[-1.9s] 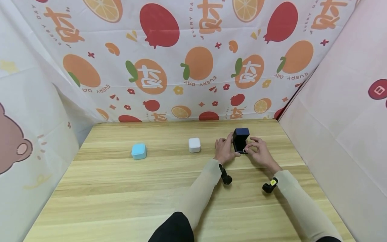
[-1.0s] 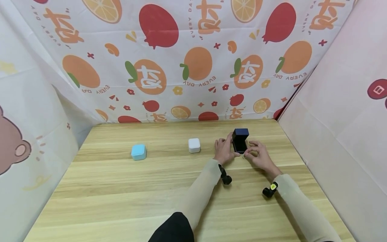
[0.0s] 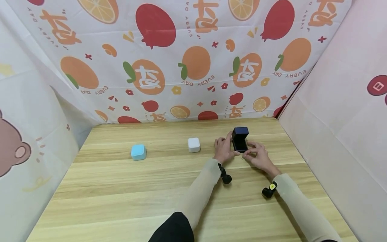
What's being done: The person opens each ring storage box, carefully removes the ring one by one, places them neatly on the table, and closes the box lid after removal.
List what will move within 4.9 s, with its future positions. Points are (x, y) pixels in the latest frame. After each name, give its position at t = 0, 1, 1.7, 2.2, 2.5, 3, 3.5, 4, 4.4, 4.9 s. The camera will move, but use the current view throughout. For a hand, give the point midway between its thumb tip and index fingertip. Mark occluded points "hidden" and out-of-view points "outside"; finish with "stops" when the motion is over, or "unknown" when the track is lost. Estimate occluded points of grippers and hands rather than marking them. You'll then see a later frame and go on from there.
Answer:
left hand: (227, 141) (226, 141) (227, 142) (226, 143) (225, 143) (225, 145) (223, 141) (217, 135) (211, 129) (204, 125)
right hand: (234, 157) (234, 157) (235, 156) (237, 151) (238, 149) (240, 145) (244, 134) (242, 126) (238, 123) (234, 120)

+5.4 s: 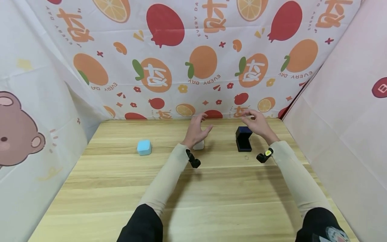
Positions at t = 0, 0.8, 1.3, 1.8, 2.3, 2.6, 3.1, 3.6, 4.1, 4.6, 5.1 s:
left hand: (200, 121) (190, 122) (186, 123) (187, 124) (183, 128) (181, 131) (181, 138) (183, 142) (185, 142) stops
right hand: (231, 116) (218, 118) (207, 120) (201, 125) (195, 129) (194, 132) (192, 137) (190, 140) stops

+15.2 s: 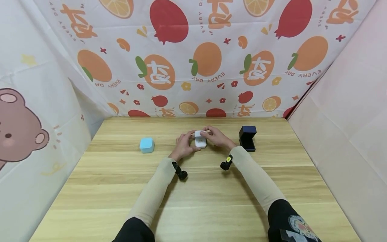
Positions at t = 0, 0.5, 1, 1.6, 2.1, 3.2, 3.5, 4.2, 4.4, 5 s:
right hand: (191, 133) (191, 132) (191, 130) (191, 130) (190, 130) (192, 124) (192, 127) (191, 135) (191, 137) (191, 141)

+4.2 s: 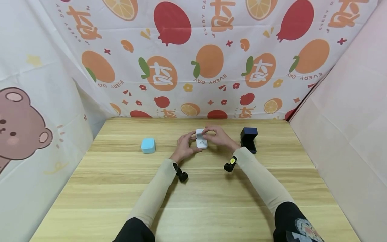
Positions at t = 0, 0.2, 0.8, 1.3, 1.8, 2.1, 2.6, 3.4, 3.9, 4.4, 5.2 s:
right hand: (192, 136) (192, 138) (193, 142) stops

